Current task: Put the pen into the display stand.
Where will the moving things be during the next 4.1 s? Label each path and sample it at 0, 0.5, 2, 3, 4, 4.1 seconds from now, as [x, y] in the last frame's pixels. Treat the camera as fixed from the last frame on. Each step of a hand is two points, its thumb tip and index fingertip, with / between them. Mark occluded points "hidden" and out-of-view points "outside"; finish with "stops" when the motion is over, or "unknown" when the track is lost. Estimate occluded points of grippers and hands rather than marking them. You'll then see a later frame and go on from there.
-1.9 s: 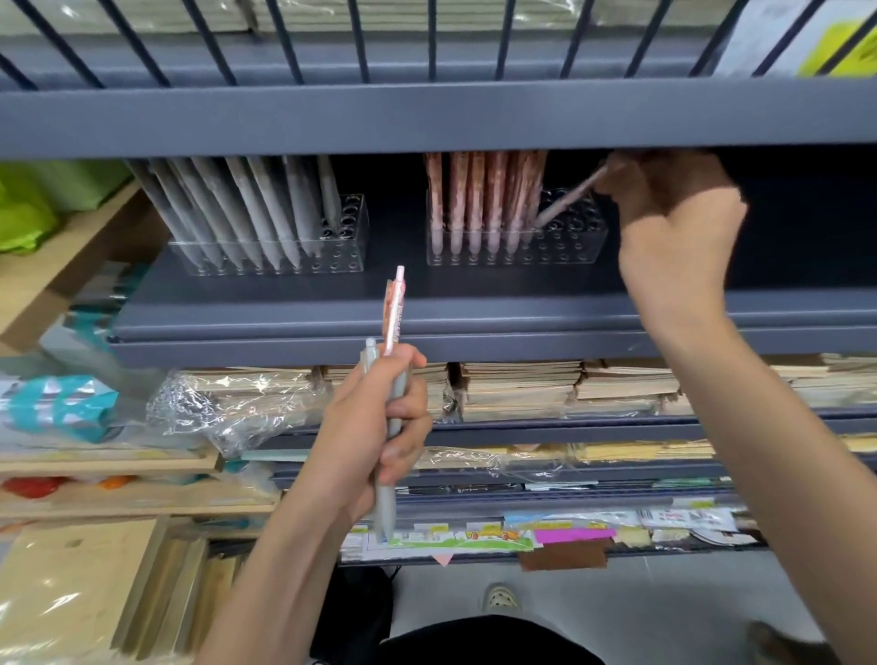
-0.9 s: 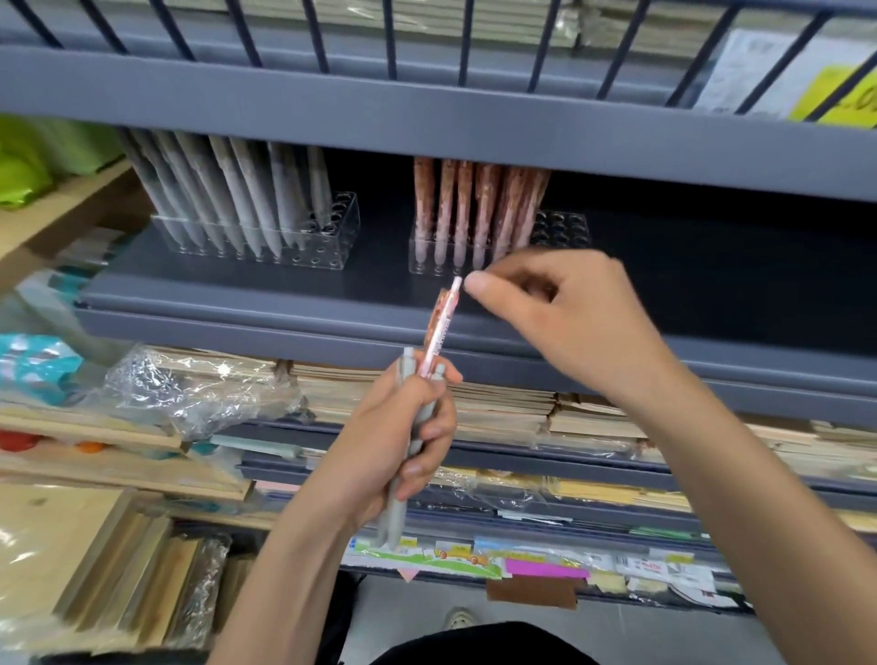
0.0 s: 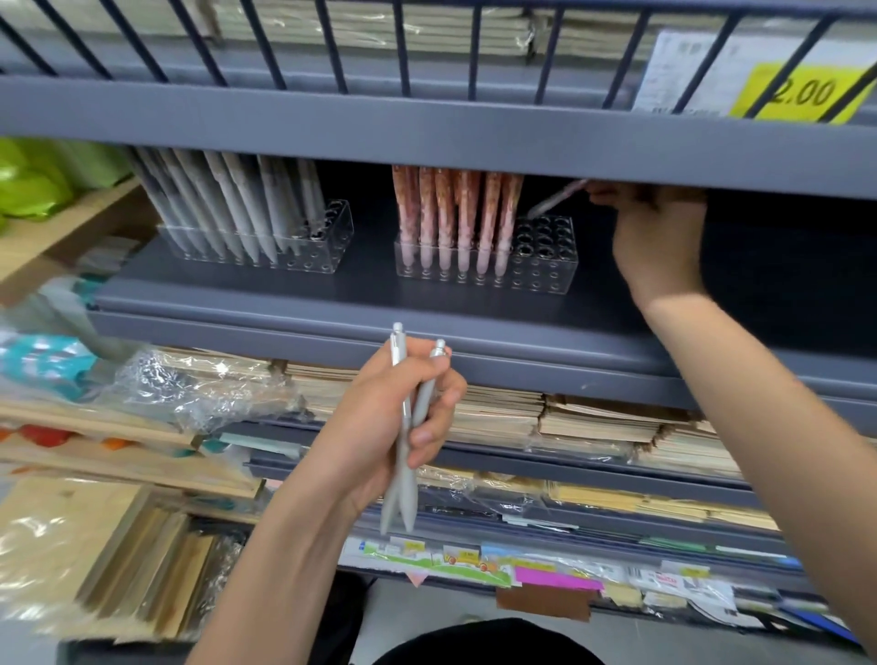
pink patterned pen: [565, 193] [531, 203] [509, 204] hidden hidden hidden
grey pen: [422, 404] [402, 396] [423, 321] [283, 188] [230, 190] [230, 190]
grey pen: [404, 425] [385, 424] [363, 440] [137, 435] [224, 354] [253, 304]
left hand: [446, 360]/[447, 369] [421, 351]/[416, 354] [401, 365]/[419, 361] [162, 371]/[175, 339] [218, 373]/[251, 351] [234, 367]/[254, 349]
right hand: [633, 189]/[609, 174] [558, 170]/[545, 191] [439, 304]/[432, 307] [303, 173]/[321, 182] [213, 302]/[232, 297] [255, 245]/[279, 250]

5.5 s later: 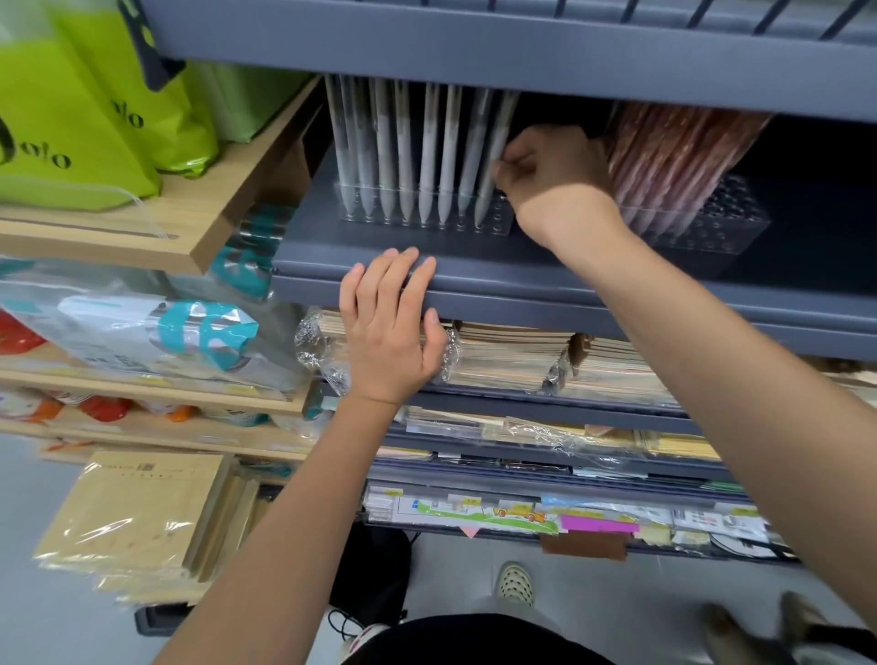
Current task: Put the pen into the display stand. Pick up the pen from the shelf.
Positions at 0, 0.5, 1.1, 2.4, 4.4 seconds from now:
left hand: [428, 296]/[420, 252] [428, 302]/[422, 253] [426, 312]/[424, 257] outside outside
right hand: [500, 151]/[499, 153] [500, 159]/[505, 169] [508, 174]/[508, 179] outside outside

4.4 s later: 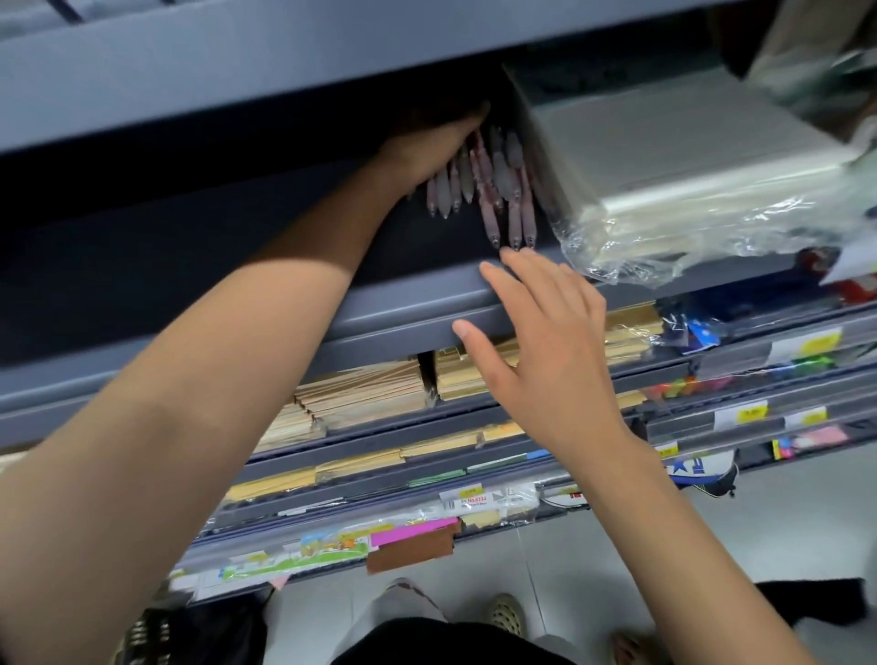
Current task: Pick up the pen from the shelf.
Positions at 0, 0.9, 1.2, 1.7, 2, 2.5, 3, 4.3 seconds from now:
bunch of pink and grey pens: [482, 175] [482, 178] [478, 182] [477, 188] [466, 182] [457, 178] [450, 172] [458, 192]
left hand: [486, 103]/[462, 101] [533, 120]/[522, 119] [529, 137]/[513, 149] [521, 129]/[518, 134] [492, 127]/[491, 137] [476, 123]/[468, 128] [455, 127]/[451, 121] [521, 173]/[490, 148]
right hand: [468, 316]/[491, 264] [467, 314]/[492, 261] [471, 305]/[493, 257] [477, 304]/[524, 252] [463, 281]/[488, 253] [463, 235]/[460, 226] [480, 220]/[469, 218] [494, 260]/[492, 247]

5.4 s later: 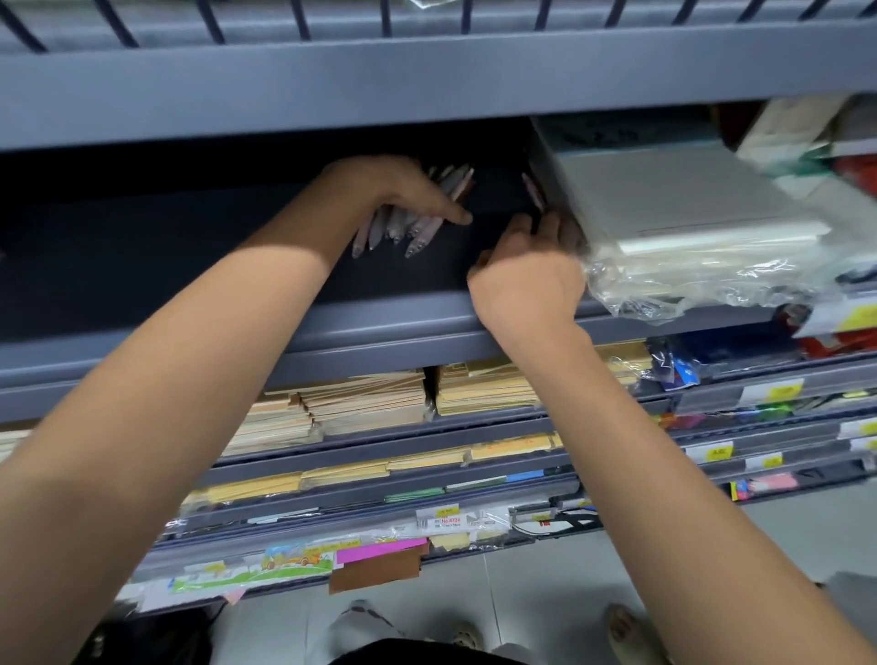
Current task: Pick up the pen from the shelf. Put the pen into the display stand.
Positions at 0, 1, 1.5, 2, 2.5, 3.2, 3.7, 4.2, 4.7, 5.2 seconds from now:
bunch of pink and grey pens: [411, 213] [419, 193] [353, 203] [327, 208] [298, 311] outside outside outside outside outside
pink patterned pen: [534, 195] [531, 186] [515, 213] [499, 240] [499, 271] outside outside outside outside outside
grey pen: hidden hidden hidden [398, 173] [363, 211] outside outside outside outside outside
left hand: [471, 228]/[409, 217] [396, 222]/[387, 234] [341, 222]/[333, 226] [332, 236]/[327, 242] [302, 368]/[301, 353] outside outside outside outside outside
right hand: [497, 257]/[526, 229] [494, 235]/[527, 207] [508, 201]/[519, 193] [475, 190]/[504, 218] [478, 239]/[490, 266] outside outside outside outside outside

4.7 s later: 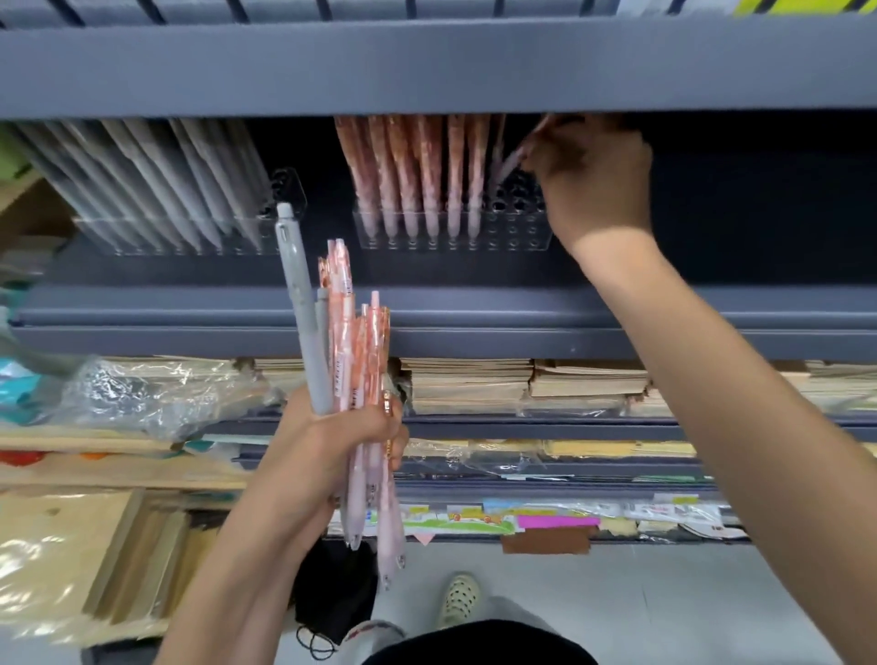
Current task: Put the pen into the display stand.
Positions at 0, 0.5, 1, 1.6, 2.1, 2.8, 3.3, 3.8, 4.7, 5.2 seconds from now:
bunch of pink and grey pens: [359, 398] [367, 401] [384, 422] [398, 427] [305, 412] [165, 419] [140, 420] [147, 431] [267, 432] [412, 416]
pink patterned pen: [528, 147] [503, 153] hidden hidden hidden hidden hidden hidden hidden hidden
grey pen: [303, 310] [326, 309] [359, 323] [399, 261] [387, 188] [326, 151] [305, 151] [308, 157] [270, 156] [270, 156]
pink patterned pen: hidden hidden hidden hidden hidden hidden hidden hidden [267, 323] [492, 232]
left hand: [403, 443]/[405, 393] [402, 437]/[401, 394] [412, 459]/[424, 411] [435, 465]/[431, 424] [349, 446]/[344, 394] [192, 448]/[212, 395] [159, 455]/[185, 405] [163, 469]/[188, 426] [290, 473]/[301, 426] [442, 451]/[435, 420]
right hand: [544, 146]/[521, 160] [520, 148]/[518, 137] [369, 231]/[370, 242] [400, 179]/[395, 233] [430, 135]/[397, 155] [289, 166]/[321, 161] [283, 127]/[304, 125] [289, 120]/[313, 112] [258, 288]/[282, 316] [540, 180]/[515, 188]

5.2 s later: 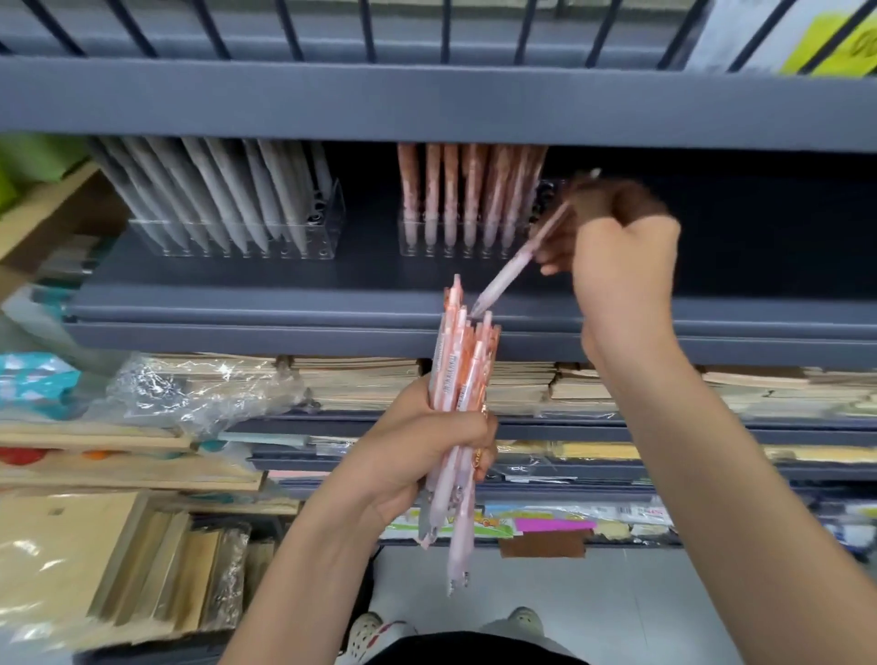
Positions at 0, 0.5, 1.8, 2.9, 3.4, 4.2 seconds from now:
bunch of pink and grey pens: [458, 411] [471, 401] [419, 382] [404, 389] [415, 393] [391, 403]
pink patterned pen: [534, 244] [577, 179] [549, 180] [549, 180] [549, 180] hidden
pink patterned pen: hidden hidden [464, 427] [600, 289] [607, 177] [541, 191]
left hand: [487, 444]/[479, 416] [506, 426]/[495, 389] [465, 387]/[447, 368] [435, 369]/[428, 366] [447, 376]/[436, 372] [428, 391]/[406, 379]
right hand: [581, 199]/[559, 206] [649, 159]/[613, 165] [473, 535]/[497, 493] [615, 354]/[582, 344] [572, 203]/[566, 203] [523, 183]/[548, 192]

